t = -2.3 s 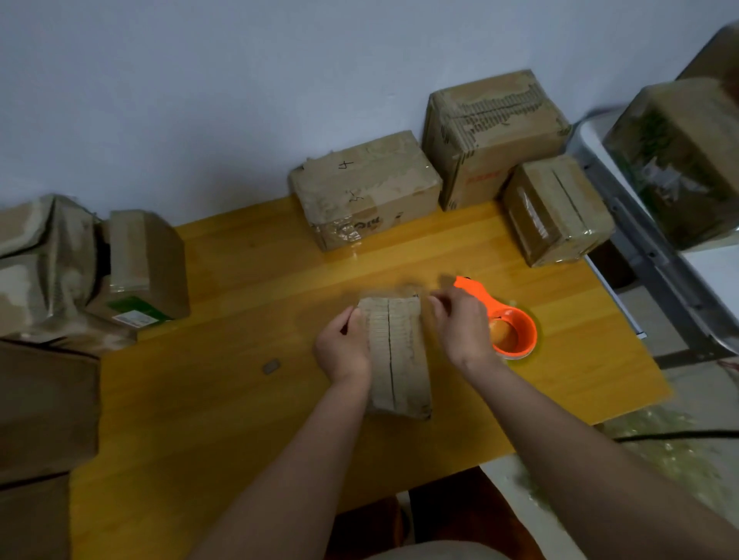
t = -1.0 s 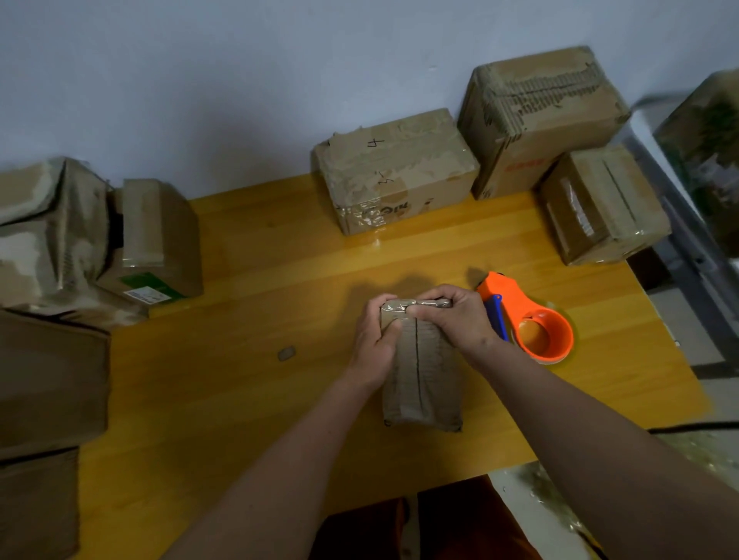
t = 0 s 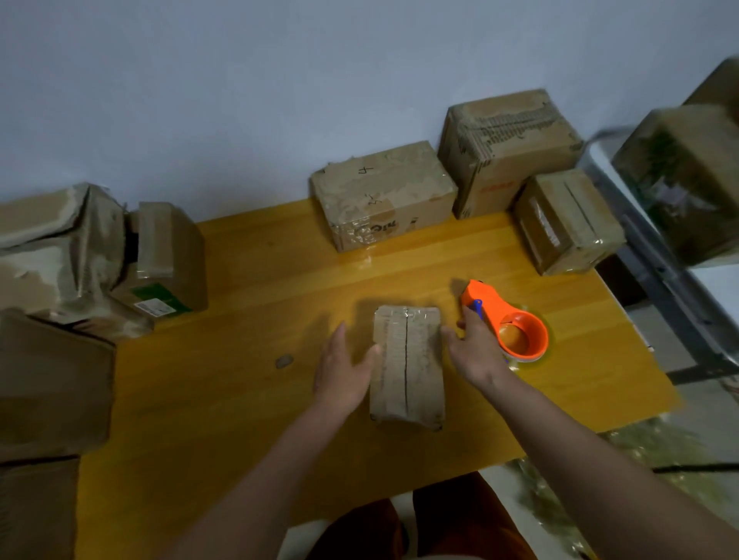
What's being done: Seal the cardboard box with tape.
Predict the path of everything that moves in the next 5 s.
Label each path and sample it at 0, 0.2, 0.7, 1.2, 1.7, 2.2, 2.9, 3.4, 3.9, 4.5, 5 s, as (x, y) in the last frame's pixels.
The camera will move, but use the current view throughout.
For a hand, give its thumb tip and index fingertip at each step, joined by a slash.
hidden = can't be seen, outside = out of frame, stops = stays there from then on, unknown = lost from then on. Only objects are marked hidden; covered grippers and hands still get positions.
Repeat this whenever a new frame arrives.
small narrow cardboard box: (408, 366) (408, 364) (402, 334) (398, 310) (350, 298) (358, 317) (362, 346) stops
orange and blue tape dispenser: (505, 322) (505, 322) (505, 322) (505, 320) (503, 322) (477, 303) (453, 294) (449, 290) (454, 306) (447, 326) (448, 326)
left hand: (377, 343)/(342, 318) (406, 386)/(370, 335) (378, 353)/(359, 310) (366, 321)/(350, 310) (377, 345)/(373, 274) (408, 340)/(340, 282) (382, 254)/(395, 273) (393, 265)/(388, 263) (347, 249)/(347, 254) (344, 280)/(352, 296) (347, 283)/(357, 291)
right hand: (442, 326)/(464, 306) (429, 325)/(429, 311) (426, 310)/(444, 291) (485, 301)/(492, 308) (483, 338)/(506, 335) (482, 287)/(474, 307) (451, 284)/(453, 303) (445, 282)/(441, 298) (449, 297)/(447, 311) (425, 305)/(438, 324) (420, 305)/(435, 324)

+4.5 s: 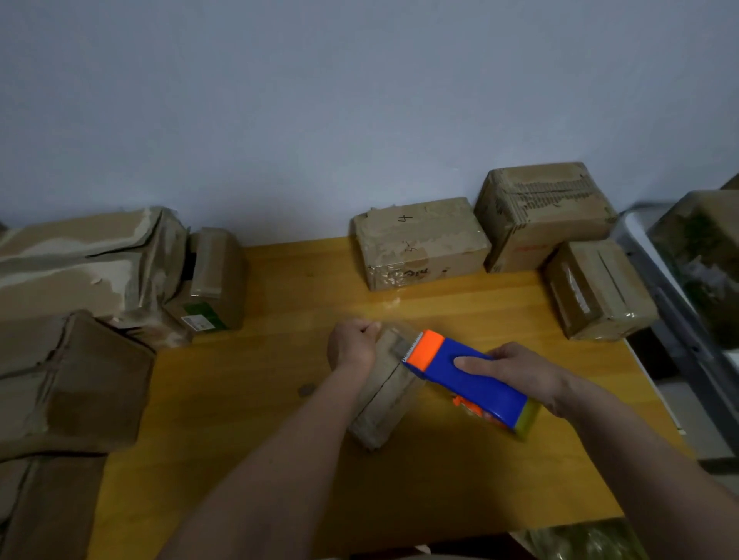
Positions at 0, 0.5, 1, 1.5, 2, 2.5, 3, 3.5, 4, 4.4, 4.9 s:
small narrow cardboard box: (385, 389) (386, 388) (391, 388) (389, 385) (396, 394) (383, 387) (392, 397) (395, 397) (398, 400) stops
orange and blue tape dispenser: (471, 381) (469, 378) (464, 374) (468, 378) (488, 395) (484, 397) (519, 410) (513, 402) (527, 400) (533, 384) (530, 386)
left hand: (375, 322)/(381, 339) (377, 324)/(385, 333) (369, 321)/(362, 311) (382, 323)/(387, 338) (387, 337)/(390, 322) (428, 396)/(410, 338) (439, 392)/(406, 338) (437, 366)/(378, 332) (433, 362)/(368, 340) (440, 376)/(378, 336) (432, 384)/(365, 350)
right hand: (453, 360)/(463, 379) (448, 359)/(460, 378) (443, 357)/(455, 376) (454, 364)/(461, 384) (474, 378)/(479, 401) (471, 380)/(480, 404) (503, 397)/(514, 416) (494, 393)/(515, 403) (515, 390)/(532, 399) (517, 399)/(540, 389) (438, 386)/(435, 362)

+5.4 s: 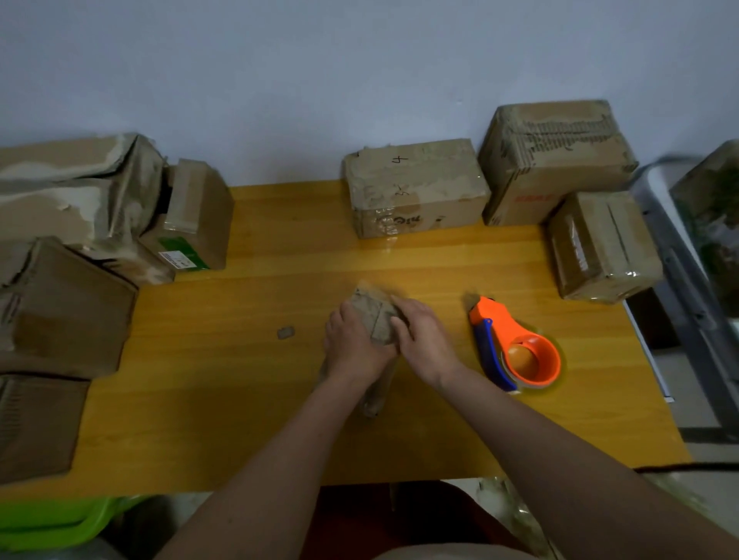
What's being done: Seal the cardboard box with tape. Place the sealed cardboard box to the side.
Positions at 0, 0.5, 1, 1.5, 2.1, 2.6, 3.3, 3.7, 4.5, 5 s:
small narrow cardboard box: (361, 346) (364, 351) (348, 339) (352, 343) (344, 343) (366, 344) (418, 292) (534, 233) (532, 238) (545, 244)
left hand: (401, 335)/(348, 300) (407, 347)/(354, 299) (384, 357)/(358, 285) (383, 362)/(346, 287) (381, 357)/(345, 286) (326, 328)/(339, 336) (388, 292)/(384, 277) (525, 240)/(517, 195) (548, 282)/(548, 253) (400, 275)/(395, 252)
right hand: (392, 318)/(392, 293) (381, 302)/(371, 285) (391, 301)/(378, 288) (355, 301)/(356, 288) (383, 316)/(375, 312) (388, 288)/(402, 277) (444, 302)/(449, 273) (584, 225)/(590, 211) (563, 269)/(550, 241) (473, 258)/(449, 241)

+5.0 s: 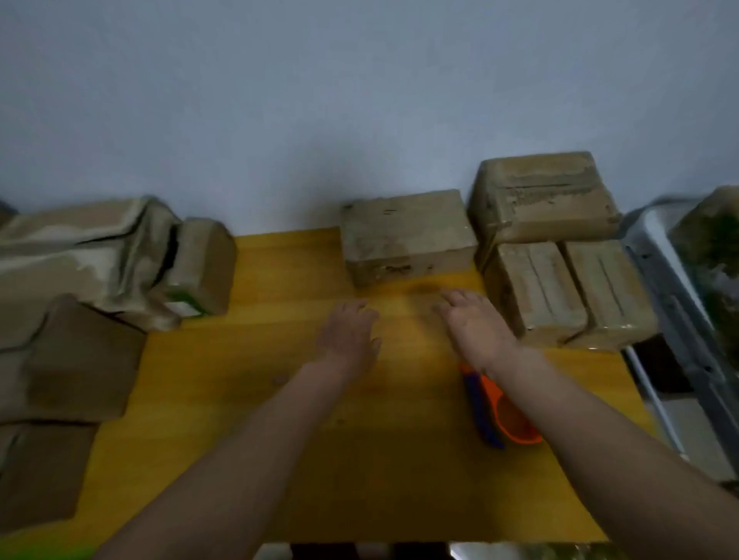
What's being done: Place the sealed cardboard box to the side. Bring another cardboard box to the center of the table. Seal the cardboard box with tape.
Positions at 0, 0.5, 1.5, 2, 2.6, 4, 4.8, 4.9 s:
orange and blue tape dispenser: (500, 406) (500, 406) (500, 406) (500, 406) (500, 406) (500, 397) (412, 373) (405, 379)
small printed cardboard box with white strip: (40, 476) (40, 476) (104, 472) (247, 426) (357, 393) (353, 386) (346, 398) (346, 398)
left hand: (381, 331)/(377, 307) (120, 389)/(116, 363) outside (160, 439)/(169, 423) (301, 394)/(297, 388) (347, 444)/(367, 335) (345, 309)/(364, 328) (339, 311)/(358, 327)
right hand: (450, 316)/(428, 297) (201, 373)/(198, 349) (17, 487)/(43, 472) (211, 442)/(236, 421) (364, 407)/(387, 396) (476, 414)/(503, 401) (435, 390)/(420, 380) (424, 394)/(418, 386)

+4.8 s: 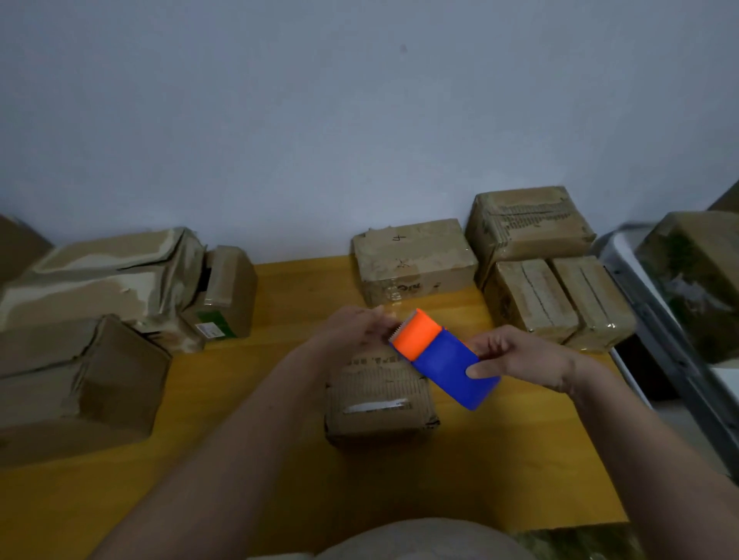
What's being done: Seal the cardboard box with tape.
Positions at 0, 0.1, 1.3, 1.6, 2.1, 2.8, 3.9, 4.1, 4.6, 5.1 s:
orange and blue tape dispenser: (445, 359) (441, 363) (414, 362) (428, 371) (397, 366) (394, 370) (394, 372) (410, 367) (445, 364) (445, 365)
left hand: (382, 311)/(398, 327) (377, 312)/(392, 326) (356, 337)/(356, 343) (330, 348)/(333, 353) (300, 371)/(312, 385) (317, 406)/(328, 423) (371, 435)/(332, 358) (371, 435)/(331, 357) (374, 446)/(333, 359) (330, 365)/(340, 381)
right hand: (465, 373)/(451, 366) (458, 374)/(450, 371) (399, 356)/(408, 367) (407, 368)/(422, 373) (357, 364)/(391, 362) (350, 369)/(388, 357) (355, 373)/(390, 359) (376, 374)/(409, 361) (410, 369)/(440, 351) (411, 364)/(440, 359)

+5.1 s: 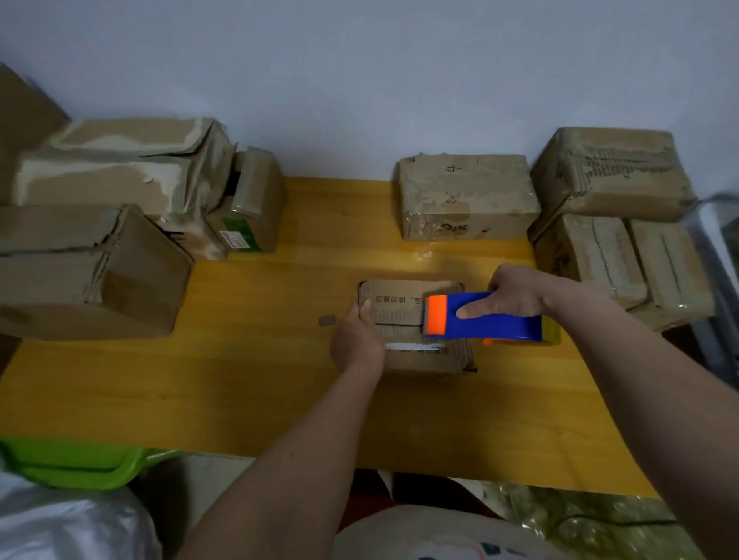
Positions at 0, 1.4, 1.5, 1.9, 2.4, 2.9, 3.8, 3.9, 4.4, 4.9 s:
orange and blue tape dispenser: (488, 318) (525, 328) (526, 329) (537, 323) (557, 318) (556, 321) (533, 328) (538, 330) (532, 360) (532, 360)
left hand: (362, 296)/(370, 315) (466, 308)/(443, 270) (469, 309)/(444, 269) (470, 310)/(446, 266) (468, 311)/(447, 271) (470, 311)/(443, 268) (482, 311)/(445, 267) (481, 314)/(445, 269) (397, 326)/(355, 297) (362, 313)/(378, 324)
right hand: (454, 311)/(487, 310) (517, 326)/(530, 329) (521, 328)/(531, 332) (536, 323)/(541, 327) (549, 317)/(563, 315) (535, 314)/(555, 317) (525, 322)/(565, 340) (523, 329)/(558, 347) (494, 317)/(503, 317) (462, 316)/(455, 326)

